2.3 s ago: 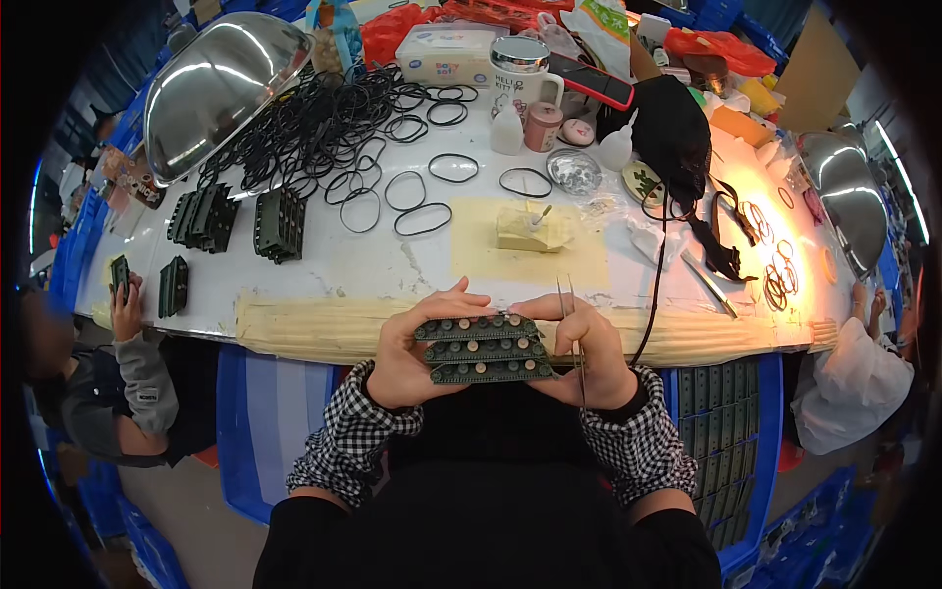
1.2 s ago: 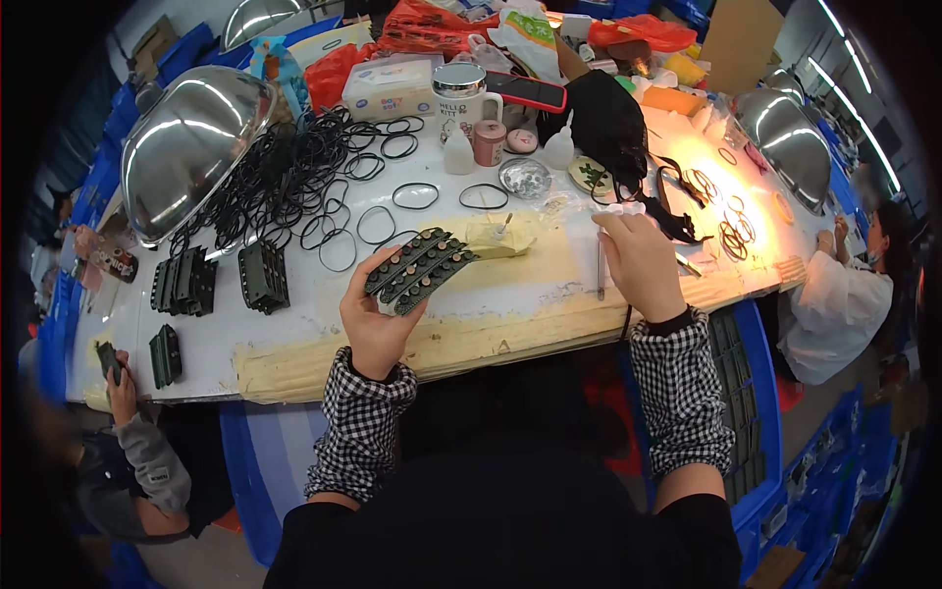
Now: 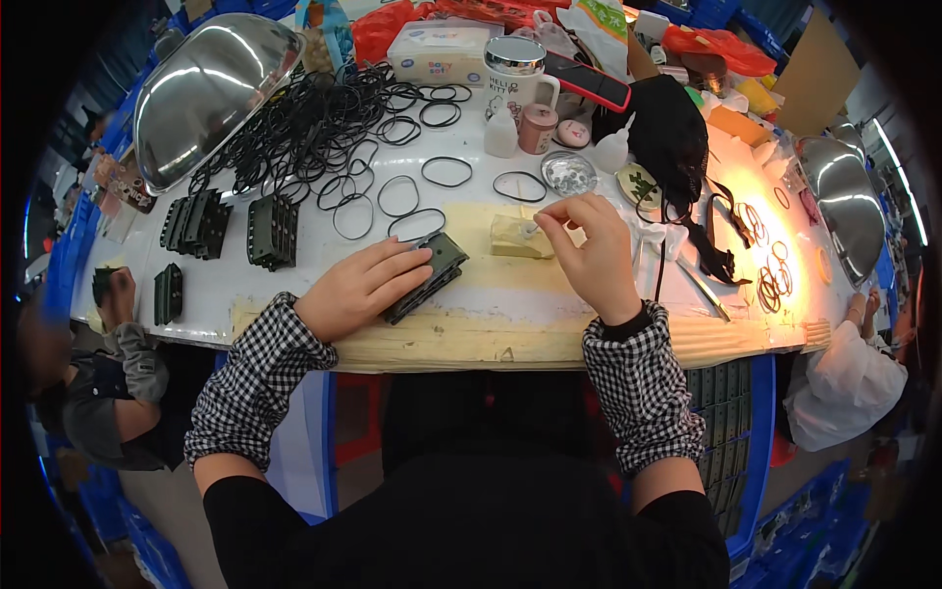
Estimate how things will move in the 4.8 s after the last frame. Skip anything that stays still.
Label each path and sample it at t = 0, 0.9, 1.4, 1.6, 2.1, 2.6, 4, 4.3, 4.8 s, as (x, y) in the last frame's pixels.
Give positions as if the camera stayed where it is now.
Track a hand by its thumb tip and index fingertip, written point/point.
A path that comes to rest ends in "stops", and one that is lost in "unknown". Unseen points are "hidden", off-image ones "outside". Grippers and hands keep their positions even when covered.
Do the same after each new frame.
thin glue applicator needle: (534, 228) (656, 235) (703, 241) (693, 242) hidden hidden (529, 217) stops
crumpled white tissue: (662, 240) (662, 240) (687, 235) (679, 240) (672, 243) (664, 247) stops
left hand: (395, 292)/(426, 264) (655, 320)/(672, 303) (675, 239)/(673, 236) (675, 240)/(675, 236) (678, 254)/(669, 253) (664, 352)/(660, 339) (415, 311)/(380, 250) (421, 306)/(376, 248) (415, 313)/(393, 247)
right hand: (544, 222)/(552, 218) (720, 228)/(710, 235) (733, 238)/(722, 246) (717, 231)/(709, 240) (751, 236)/(737, 244) (720, 243)/(711, 248) (515, 268)/(514, 255) (519, 277)/(524, 267) (477, 305)/(457, 243)

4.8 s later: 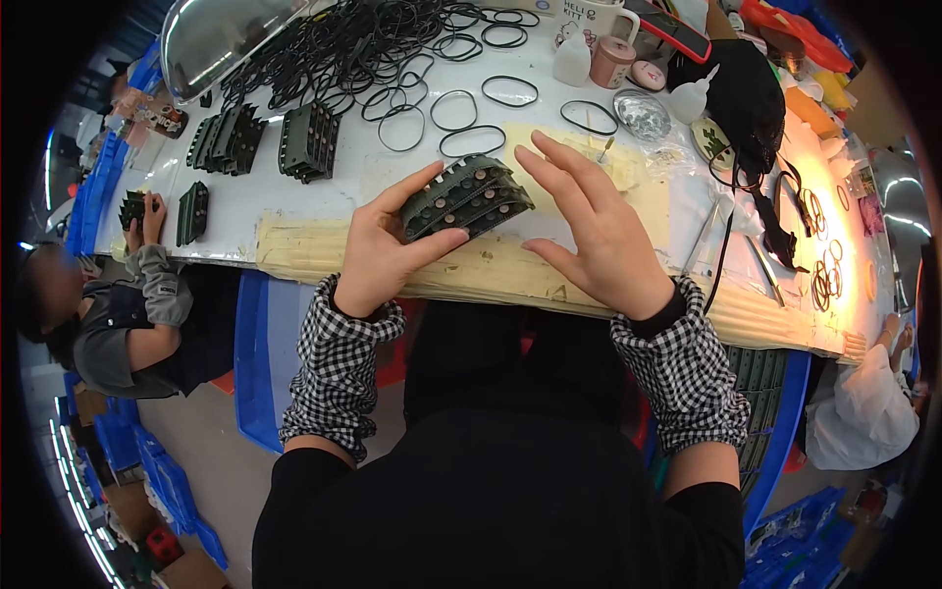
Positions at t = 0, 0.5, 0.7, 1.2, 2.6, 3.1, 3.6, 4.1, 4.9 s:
stack of green toy tank chassis: (465, 200) (538, 233) (546, 230) (533, 229) (511, 205) (534, 221) (535, 221) (525, 208) (526, 209)
left hand: (465, 238)/(446, 164) (523, 287)/(516, 186) (535, 274)/(519, 191) (535, 246)/(530, 201) (504, 240)/(489, 168) (532, 253)/(519, 186) (533, 250)/(523, 184) (528, 239)/(507, 174) (527, 240)/(508, 174)
right hand: (535, 235)/(523, 162) (582, 250)/(575, 176) (583, 261)/(583, 177) (595, 251)/(565, 206) (614, 152)/(622, 150) (643, 153)/(639, 155) (630, 155)/(626, 160) (622, 150)/(632, 148) (632, 155)/(626, 158)

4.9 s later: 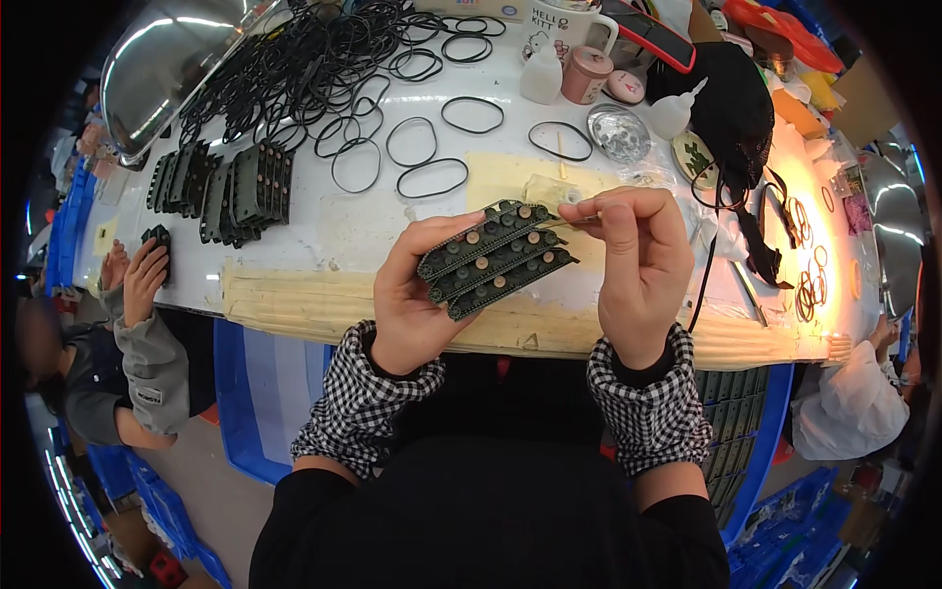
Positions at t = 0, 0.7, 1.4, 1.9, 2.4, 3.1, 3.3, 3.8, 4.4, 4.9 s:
thin glue applicator needle: (571, 221) (576, 234) (582, 195) (551, 214) (579, 196) (574, 205) (573, 209) (576, 196) (548, 231) (590, 196)
right hand: (611, 203)/(604, 204) (615, 221)/(604, 220) (598, 190)/(607, 190) (580, 202)/(571, 205) (600, 180)/(609, 187) (564, 223)/(567, 221) (602, 197)/(605, 200) (595, 186)/(605, 188) (570, 230)/(566, 225) (618, 186)/(622, 190)

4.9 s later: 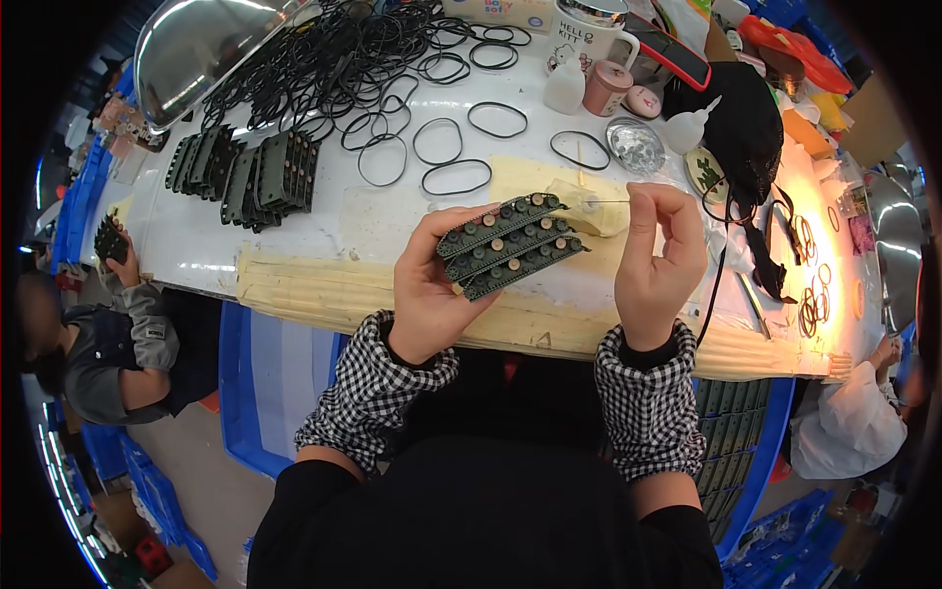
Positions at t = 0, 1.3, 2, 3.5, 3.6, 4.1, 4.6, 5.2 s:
stack of green toy tank chassis: (509, 246) (541, 272) (532, 265) (523, 259) (523, 259) (525, 257) (518, 249) (509, 237)
thin glue applicator needle: (609, 202) hidden (588, 241) hidden hidden (588, 248) (577, 285) (575, 285)
left hand: (508, 279)/(487, 212) (540, 309)/(526, 243) (526, 300)/(513, 229) (519, 292)/(504, 223) (521, 292)/(505, 223) (522, 289)/(506, 222) (517, 283)/(495, 216) (513, 274)/(481, 210)
right hand: (635, 195)/(638, 199) (571, 222)/(578, 228) (610, 226)/(617, 231) (566, 247)/(573, 247) (564, 249)/(572, 249) (607, 236)/(605, 236) (601, 273)/(595, 268) (616, 270)/(598, 271)

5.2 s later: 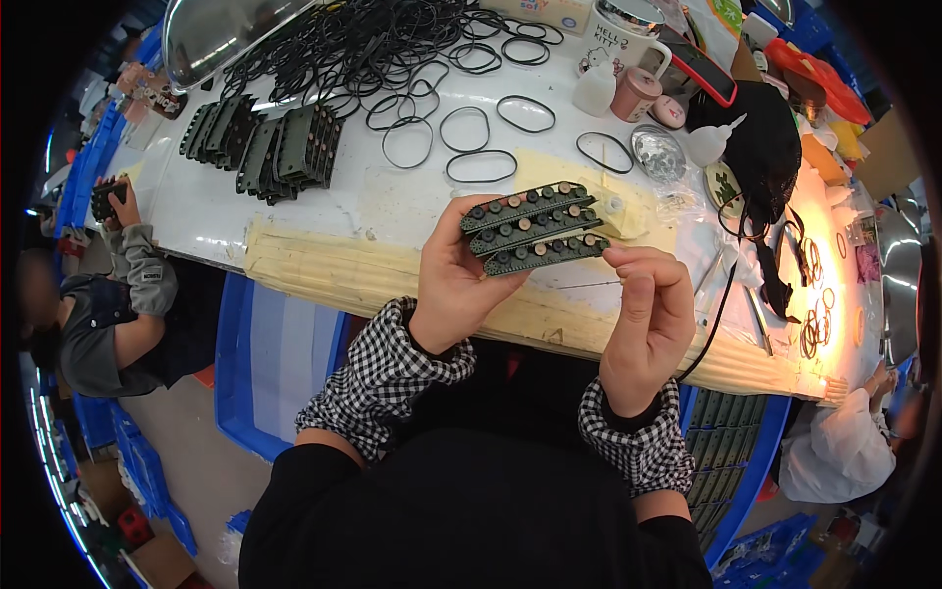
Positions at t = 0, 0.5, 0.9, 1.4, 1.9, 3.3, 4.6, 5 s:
stack of green toy tank chassis: (533, 230) (532, 230) (534, 229) (551, 252) (547, 253) (534, 240) (528, 232) (528, 230)
thin glue applicator needle: (598, 283) (618, 251) (625, 202) hidden hidden hidden hidden (597, 219)
left hand: (533, 267)/(507, 200) (530, 267)/(507, 200) (532, 269)/(509, 201) (546, 285)/(541, 218) (547, 284)/(538, 222) (535, 274)/(524, 206) (528, 267)/(508, 202) (525, 266)/(505, 201)
right hand: (640, 271)/(621, 270) (653, 242)/(642, 237) (652, 195)/(661, 197) (570, 208)/(581, 215) (561, 206)/(573, 211) (547, 213)/(559, 218) (559, 225)/(567, 227) (617, 211)/(616, 211)

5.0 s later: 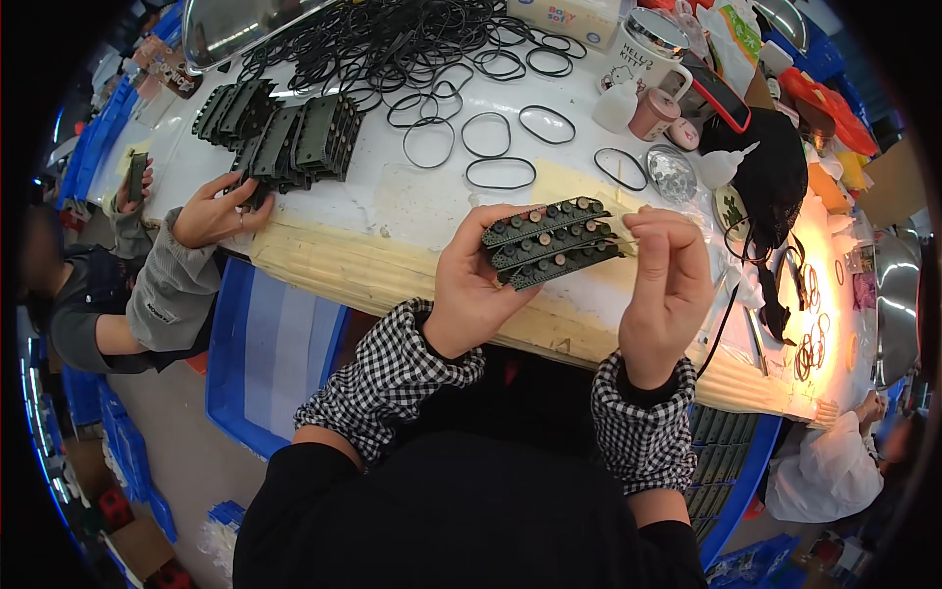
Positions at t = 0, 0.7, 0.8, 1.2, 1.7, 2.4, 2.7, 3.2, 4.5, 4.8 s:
stack of green toy tank chassis: (549, 243) (556, 348) (560, 355) (559, 355) (557, 347) (560, 346) (560, 346) (558, 335) (560, 315) (549, 291)
thin glue applicator needle: (618, 239) (574, 279) (573, 284) (563, 286) (647, 210) (569, 285) (566, 285) (642, 213) (577, 283) (647, 215)
left hand: (543, 278)/(528, 213) (533, 365)/(564, 313) (539, 372)/(569, 322) (540, 375)/(567, 324) (536, 368)/(564, 314) (539, 361)/(580, 294) (542, 362)/(583, 291) (537, 357)/(565, 301) (538, 343)/(565, 278) (530, 323)/(543, 254)
right hand: (639, 232)/(637, 231) (608, 248)/(598, 249) (601, 254)/(590, 258) (596, 255)/(587, 262) (671, 204)/(676, 212) (583, 269)/(579, 273) (577, 270)/(580, 274) (666, 205)/(673, 212) (594, 267)/(594, 262) (672, 208)/(679, 212)

